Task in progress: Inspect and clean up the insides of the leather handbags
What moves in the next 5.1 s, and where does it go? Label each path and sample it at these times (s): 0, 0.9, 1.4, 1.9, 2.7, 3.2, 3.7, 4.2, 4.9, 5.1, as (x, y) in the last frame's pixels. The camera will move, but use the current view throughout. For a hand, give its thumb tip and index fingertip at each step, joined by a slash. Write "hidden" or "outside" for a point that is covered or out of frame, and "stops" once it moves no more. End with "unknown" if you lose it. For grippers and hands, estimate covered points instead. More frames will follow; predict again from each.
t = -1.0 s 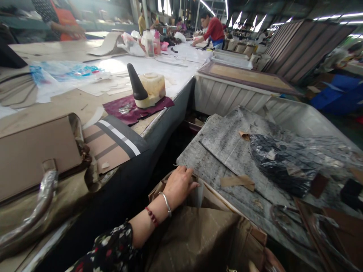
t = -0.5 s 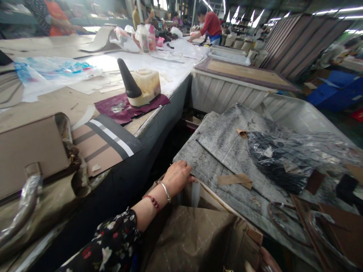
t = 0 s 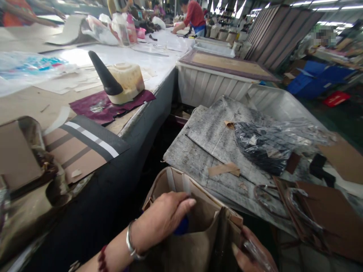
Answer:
brown leather handbag with olive lining: (196, 227) (199, 228) (199, 232) (196, 229) (199, 214) stops
left hand: (189, 200)/(189, 203) (199, 198)/(195, 203) (202, 195)/(201, 202) (198, 201)/(194, 216) (191, 187)/(185, 195) (191, 181)/(188, 189) (190, 182)/(186, 190) (189, 182)/(186, 190) (187, 182)/(186, 189) (186, 183)/(185, 190)

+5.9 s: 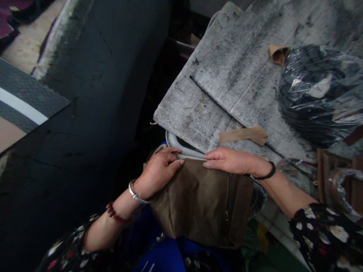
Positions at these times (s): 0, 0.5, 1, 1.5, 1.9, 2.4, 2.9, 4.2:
brown leather handbag with olive lining: (200, 201) (199, 198) (199, 198) (201, 202) (203, 208) (207, 205) (207, 202) (201, 208)
left hand: (183, 160)/(179, 173) (184, 157)/(181, 169) (183, 157)/(182, 168) (179, 159)/(181, 167) (174, 165)/(171, 173) (178, 158)/(176, 169) (178, 155)/(180, 162) (164, 172)/(148, 147)
right hand: (204, 166)/(211, 172) (205, 165)/(205, 171) (204, 165)/(204, 171) (189, 163)/(194, 166) (194, 165)/(203, 172) (198, 165)/(206, 173) (194, 161)/(192, 158) (192, 162)/(201, 169)

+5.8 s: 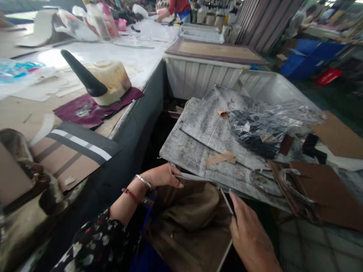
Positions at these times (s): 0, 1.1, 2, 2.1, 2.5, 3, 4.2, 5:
brown leather handbag with olive lining: (190, 223) (171, 195) (161, 192) (159, 191) (158, 191) (157, 193) (158, 193) (162, 196)
right hand: (230, 218)/(226, 199) (176, 172)/(180, 176) (165, 172)/(172, 176) (165, 170)/(171, 173) (164, 168)/(170, 171) (162, 168)/(168, 171) (162, 168)/(169, 169) (173, 164)/(175, 167)

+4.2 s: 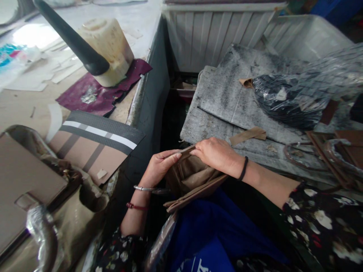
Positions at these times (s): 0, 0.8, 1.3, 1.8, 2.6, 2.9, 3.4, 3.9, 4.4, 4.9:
brown leather handbag with olive lining: (194, 178) (200, 181) (201, 178) (199, 176) (200, 177) (199, 176) (199, 175) (199, 176) (205, 184) (202, 178)
left hand: (182, 155)/(184, 153) (185, 154)/(186, 155) (187, 155)/(187, 156) (186, 155)/(187, 157) (190, 148)/(185, 157) (192, 149)/(189, 157) (195, 151)/(190, 160) (198, 153)/(197, 154) (197, 152)/(195, 158) (200, 155)/(196, 160)
right hand: (192, 151)/(199, 152) (205, 147)/(208, 150) (206, 146)/(205, 140) (203, 146)/(204, 148) (203, 149)/(201, 142) (204, 147)/(200, 139) (204, 146)/(202, 146) (202, 146)/(202, 147) (216, 149)/(220, 150) (214, 145)/(216, 145)

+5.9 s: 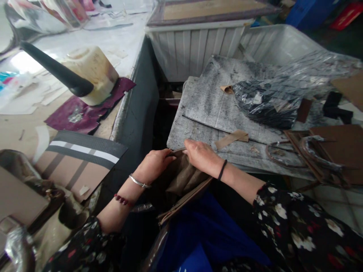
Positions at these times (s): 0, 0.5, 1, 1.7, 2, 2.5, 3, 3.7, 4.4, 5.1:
brown leather handbag with olive lining: (180, 185) (181, 183) (191, 193) (177, 214) (178, 210) (176, 206) (172, 197) (192, 195) (190, 190) (193, 185)
left hand: (175, 157)/(174, 158) (179, 153)/(176, 159) (181, 155)/(180, 161) (166, 180)/(166, 187) (169, 172)/(174, 171) (174, 166)/(178, 166) (170, 160)/(175, 161) (170, 162)/(176, 164) (172, 154)/(173, 155) (171, 150)/(174, 152)
right hand: (185, 151)/(186, 150) (188, 152)/(190, 150) (196, 159)/(200, 156) (203, 164)/(202, 167) (202, 166)/(201, 169) (200, 163)/(197, 166) (193, 169)/(195, 146) (209, 153)/(202, 146) (190, 150)/(188, 150) (183, 147)/(181, 144)

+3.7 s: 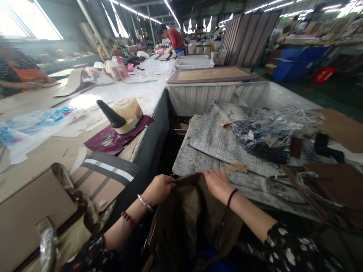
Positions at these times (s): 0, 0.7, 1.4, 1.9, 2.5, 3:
brown leather handbag with olive lining: (192, 221) (191, 215) (193, 210) (192, 211) (197, 211) (199, 208)
left hand: (175, 184)/(179, 187) (177, 177)/(177, 179) (176, 174)/(178, 176) stops
right hand: (209, 180)/(203, 173) (193, 176)/(190, 176) (186, 173)/(185, 170) (179, 173)/(180, 174) (195, 174)/(193, 176) (193, 172)/(194, 177)

